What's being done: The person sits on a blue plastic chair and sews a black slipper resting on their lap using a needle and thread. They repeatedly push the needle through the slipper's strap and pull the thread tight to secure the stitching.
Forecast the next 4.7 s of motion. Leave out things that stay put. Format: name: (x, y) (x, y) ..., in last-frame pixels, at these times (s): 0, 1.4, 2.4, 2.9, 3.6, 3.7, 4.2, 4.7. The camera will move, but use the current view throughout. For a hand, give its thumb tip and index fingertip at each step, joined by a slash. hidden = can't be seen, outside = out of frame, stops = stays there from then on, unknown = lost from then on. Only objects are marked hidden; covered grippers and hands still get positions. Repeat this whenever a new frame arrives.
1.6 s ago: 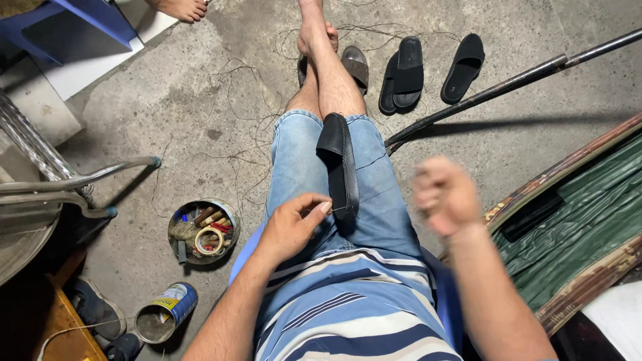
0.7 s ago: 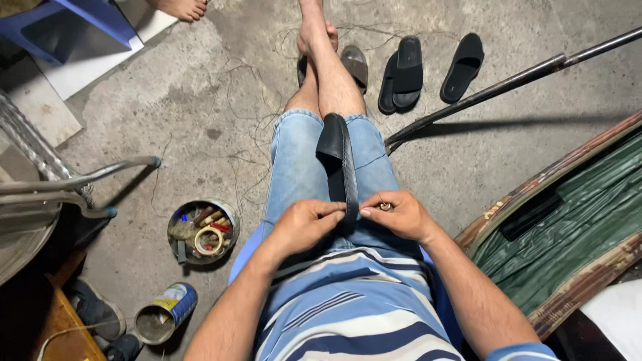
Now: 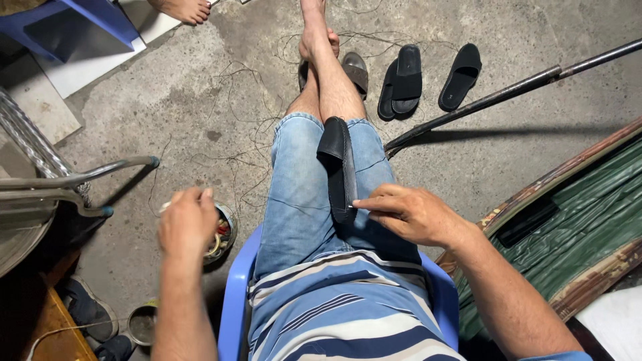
wooden-handled sewing awl: (359, 206) (357, 221) (386, 226) (383, 222) (470, 206) (501, 199) (384, 223) (386, 225)
thin black thread: (286, 204) (278, 208) (279, 211) (279, 213) (343, 220) (442, 194) hidden hidden
left hand: (211, 197)/(207, 201) (337, 243)/(333, 243) (341, 225)/(353, 205) (337, 239)/(340, 208) (328, 218)/(336, 212) (330, 223)/(336, 216) (324, 226)/(328, 249) (354, 240)/(361, 209)
right hand: (370, 214)/(356, 204) (368, 233)/(359, 224) (366, 228)/(363, 222) (365, 224)/(365, 227) (472, 171)/(475, 186) (519, 170)/(515, 172) (369, 225)/(363, 219) (365, 229)/(369, 230)

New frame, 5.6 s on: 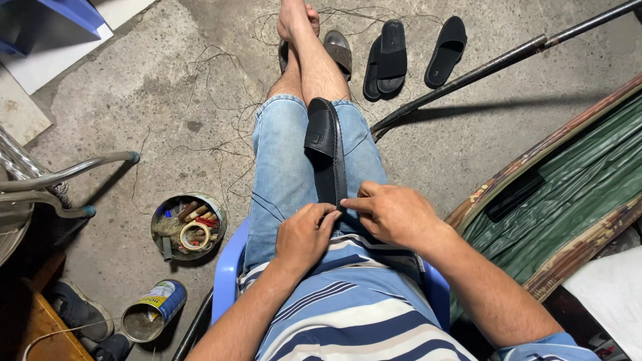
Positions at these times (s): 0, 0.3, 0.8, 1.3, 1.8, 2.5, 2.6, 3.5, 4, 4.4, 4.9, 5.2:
wooden-handled sewing awl: hidden hidden hidden hidden hidden (371, 201) (371, 200) (362, 201) (369, 206) (358, 176) hidden hidden
left hand: (336, 215)/(334, 212) (335, 214)/(333, 212) (340, 212)/(341, 211) (340, 220)/(345, 217) (336, 208)/(350, 199) (329, 221)/(335, 187) (320, 227)/(323, 190) (320, 226)/(325, 228) (324, 219)/(332, 209) (267, 188)/(286, 186) (337, 217)/(333, 202) (335, 211)/(332, 210)
right hand: (363, 217)/(346, 209) (364, 216)/(346, 207) (354, 212)/(346, 203) (351, 211)/(341, 203) (372, 225)/(351, 211) (358, 200)/(355, 208) (358, 194)/(351, 202) (349, 202)/(347, 198) (350, 208)/(348, 208) (366, 181)/(351, 176) (360, 207)/(343, 200) (361, 210)/(342, 202)

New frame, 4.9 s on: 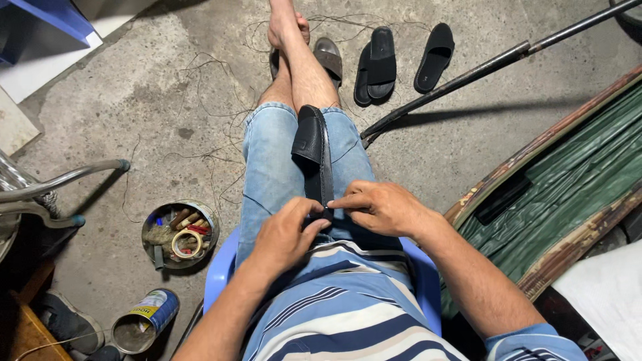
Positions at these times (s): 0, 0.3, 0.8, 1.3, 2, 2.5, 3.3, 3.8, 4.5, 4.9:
wooden-handled sewing awl: hidden hidden hidden hidden (376, 220) (355, 219) (349, 212) (355, 213) (340, 214) hidden
thin black thread: hidden (257, 214) (256, 213) hidden hidden hidden (318, 219) (293, 212) (261, 203) (259, 207)
left hand: (326, 224)/(322, 209) (324, 217)/(321, 217) (331, 219)/(332, 215) (329, 227)/(333, 226) (316, 219)/(335, 203) (316, 232)/(318, 198) (309, 230)/(312, 223) (324, 231)/(323, 207) (190, 194)/(183, 195) (305, 226)/(308, 223)
right hand: (349, 213)/(332, 206) (350, 216)/(331, 209) (342, 221)/(336, 212) (343, 225)/(334, 221) (359, 228)/(350, 207) (335, 226)/(342, 232) (348, 211)/(342, 197) (341, 218)/(337, 214) (350, 223)/(336, 213) (369, 206)/(351, 193)

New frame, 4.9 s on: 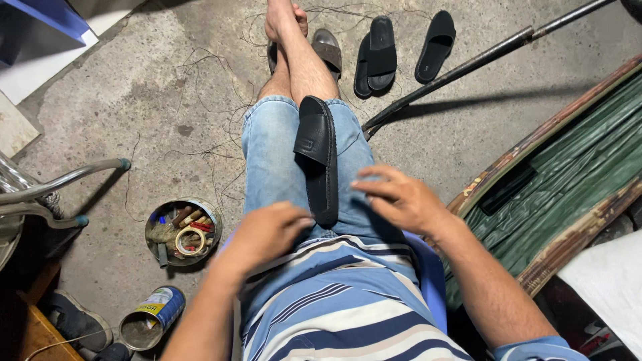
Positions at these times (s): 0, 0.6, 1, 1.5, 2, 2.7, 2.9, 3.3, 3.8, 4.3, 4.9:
wooden-handled sewing awl: hidden hidden hidden hidden hidden hidden (367, 205) (358, 215) (343, 215) (350, 211) (359, 206)
thin black thread: (261, 203) (259, 209) (257, 214) (257, 212) hidden hidden hidden hidden hidden (320, 210) hidden
left hand: (308, 221)/(311, 218) (331, 221)/(328, 208) (329, 216)/(327, 213) (331, 212)/(332, 209) (316, 226)/(317, 226) (319, 208)/(339, 194) (321, 214)/(334, 195) (330, 216)/(335, 208) (316, 223)/(312, 198) (313, 222)/(316, 215) (324, 219)/(325, 203)
right hand: (372, 199)/(353, 187) (356, 213)/(338, 206) (355, 212)/(337, 205) (344, 211)/(337, 203) (342, 216)/(334, 209) (381, 217)/(364, 201) (349, 212)/(347, 203) (341, 228)/(342, 223) (328, 219)/(317, 211) (396, 170)/(394, 142) (341, 206)/(339, 204)

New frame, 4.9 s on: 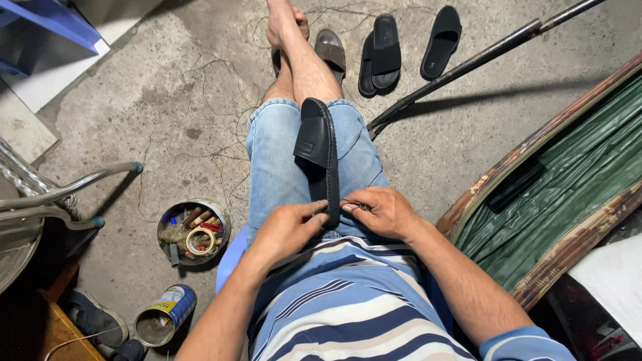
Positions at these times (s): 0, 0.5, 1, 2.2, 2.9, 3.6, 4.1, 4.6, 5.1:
wooden-handled sewing awl: (361, 207) hidden hidden hidden hidden (369, 198) (340, 202) (356, 200) (362, 204)
thin black thread: hidden hidden (267, 184) hidden (263, 202) hidden hidden (327, 204) hidden
left hand: (327, 219)/(328, 204) (295, 184)/(295, 184) (332, 218)/(330, 205) (320, 224)/(314, 226) (329, 211)/(345, 190) (331, 218)/(339, 193) (311, 203)/(314, 191) (314, 218)/(320, 213) (333, 218)/(324, 198)
right hand: (344, 206)/(342, 204) (355, 202)/(341, 196) (358, 211)/(340, 203) (346, 212)/(337, 205) (353, 217)/(337, 206) (356, 198)/(355, 202) (322, 207)/(320, 201) (352, 204)/(341, 183) (346, 205)/(343, 203)

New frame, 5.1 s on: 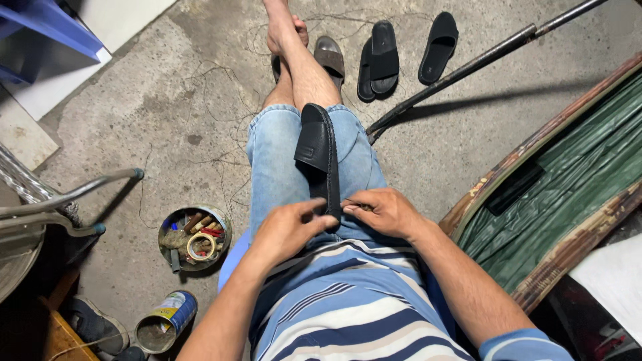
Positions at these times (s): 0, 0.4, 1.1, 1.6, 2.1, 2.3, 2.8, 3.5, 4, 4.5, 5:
wooden-handled sewing awl: (361, 208) (365, 212) hidden hidden (340, 204) (343, 204) (349, 204) (359, 204) (412, 182) (359, 200) (360, 201)
thin black thread: hidden hidden hidden (266, 209) hidden hidden hidden (327, 205) (320, 202) hidden hidden
left hand: (333, 221)/(324, 202) (339, 225)/(343, 208) (336, 219)/(330, 204) (338, 212)/(337, 208) (319, 221)/(316, 220) (327, 213)/(330, 215) (329, 208)/(342, 195) (321, 218)/(323, 201) (306, 199)/(310, 195) (313, 222)/(325, 226) (319, 215)/(325, 204)
right hand: (346, 209)/(343, 206) (348, 215)/(348, 212) (359, 211)/(342, 204) (354, 213)/(342, 210) (347, 210)/(338, 207) (346, 208)/(337, 203) (378, 220)/(354, 206) (340, 212)/(342, 208) (406, 150)/(404, 153) (349, 202)/(346, 199) (346, 202)/(345, 202)

